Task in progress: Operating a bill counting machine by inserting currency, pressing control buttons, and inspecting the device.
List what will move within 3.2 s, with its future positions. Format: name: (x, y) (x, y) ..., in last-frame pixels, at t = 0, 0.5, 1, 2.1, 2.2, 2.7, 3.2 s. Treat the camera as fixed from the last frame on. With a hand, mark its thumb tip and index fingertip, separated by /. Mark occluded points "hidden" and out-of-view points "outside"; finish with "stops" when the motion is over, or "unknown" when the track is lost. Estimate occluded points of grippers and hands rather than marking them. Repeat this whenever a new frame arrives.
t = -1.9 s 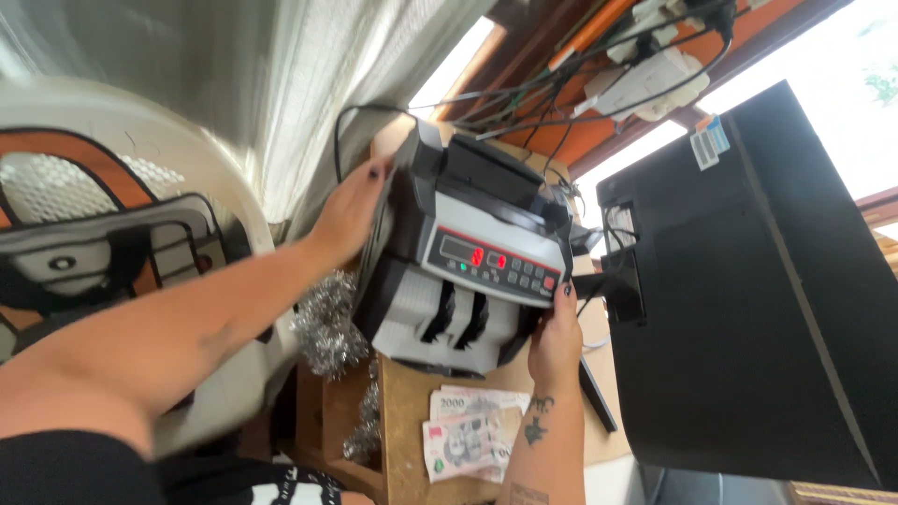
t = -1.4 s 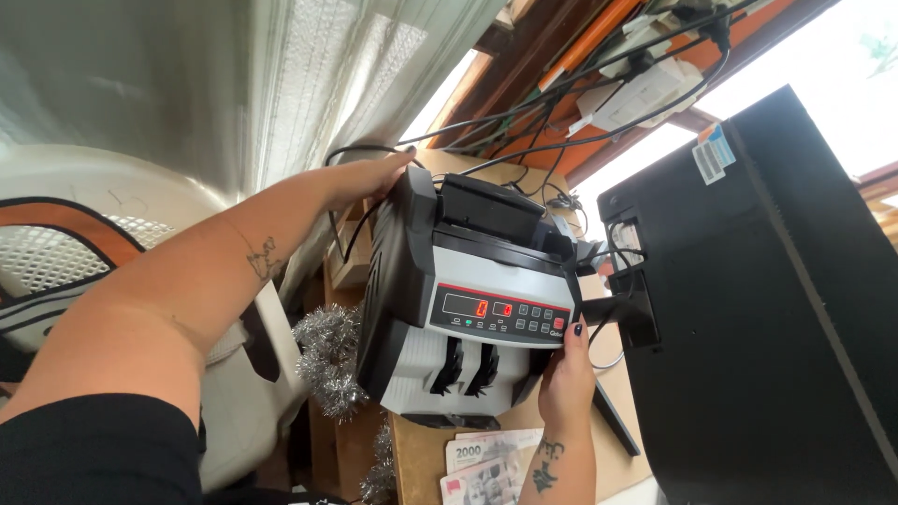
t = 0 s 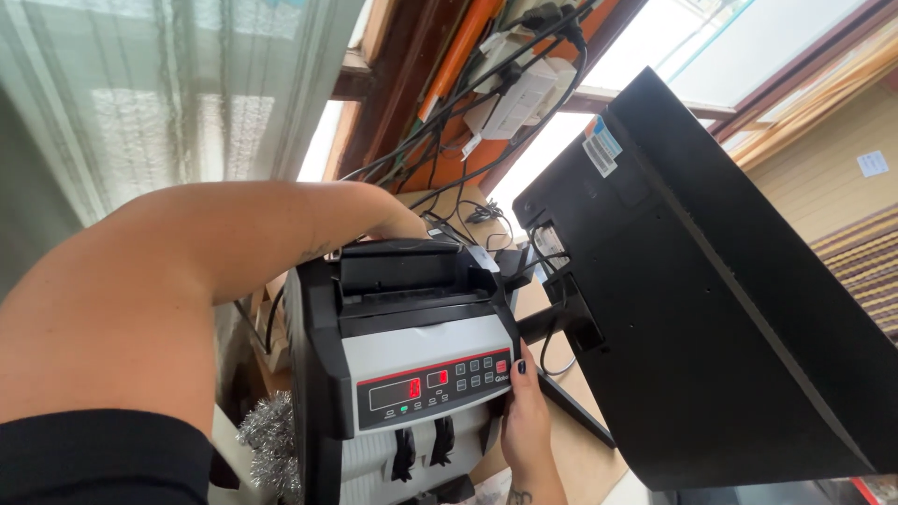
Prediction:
left hand: (427, 251)/(389, 275) (422, 256)/(409, 274) (329, 222)/(338, 249) (289, 241)/(301, 251) (295, 233)/(331, 254) (332, 229)/(349, 264) (322, 231)/(346, 261)

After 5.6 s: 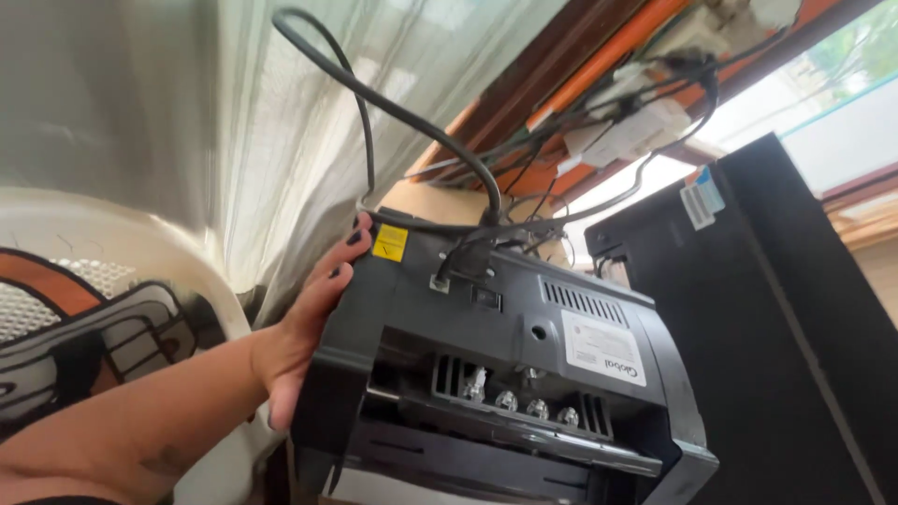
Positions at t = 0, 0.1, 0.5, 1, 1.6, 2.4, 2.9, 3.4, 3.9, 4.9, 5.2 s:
black and silver bill counting machine: (498, 372) (495, 374) (479, 372) (498, 374) (498, 371) (488, 390) (474, 429) (491, 435) (486, 444) (460, 407) (460, 410)
left hand: (274, 419)/(343, 275) (274, 410)/(337, 274) (279, 501)/(348, 312) (326, 482)/(366, 344) (343, 473)/(378, 346) (355, 457)/(385, 333) outside/(383, 398) outside/(392, 418) outside/(402, 428) (396, 480)/(415, 366) (396, 405)/(427, 300)

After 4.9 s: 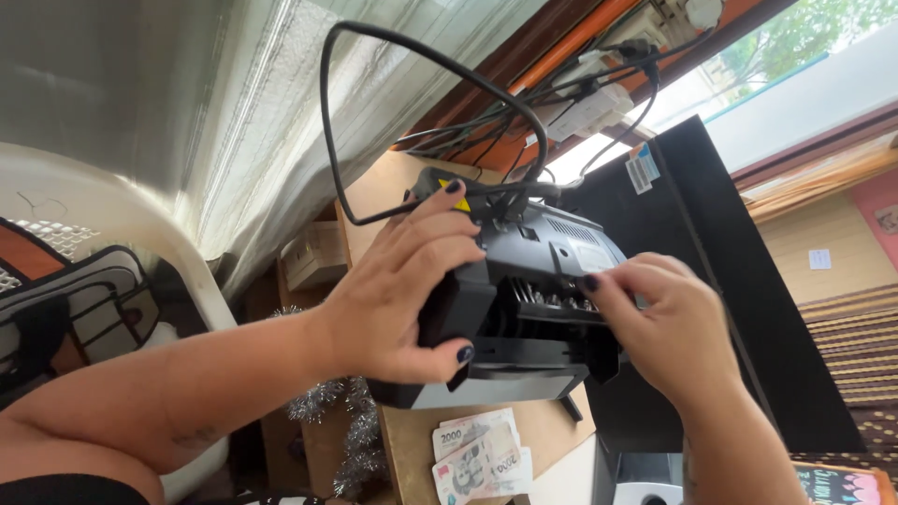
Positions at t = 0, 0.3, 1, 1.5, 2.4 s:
black and silver bill counting machine: (498, 297) (511, 288) (483, 267) (460, 293) (454, 297)
left hand: (461, 343)/(479, 259) (457, 293)/(481, 216) (406, 219)/(412, 163) (410, 227)/(399, 194) (496, 198)/(447, 196)
right hand: (601, 282)/(600, 293) (682, 341)/(639, 306) (593, 332)/(549, 287) (567, 308)/(526, 284) (564, 449)/(557, 422)

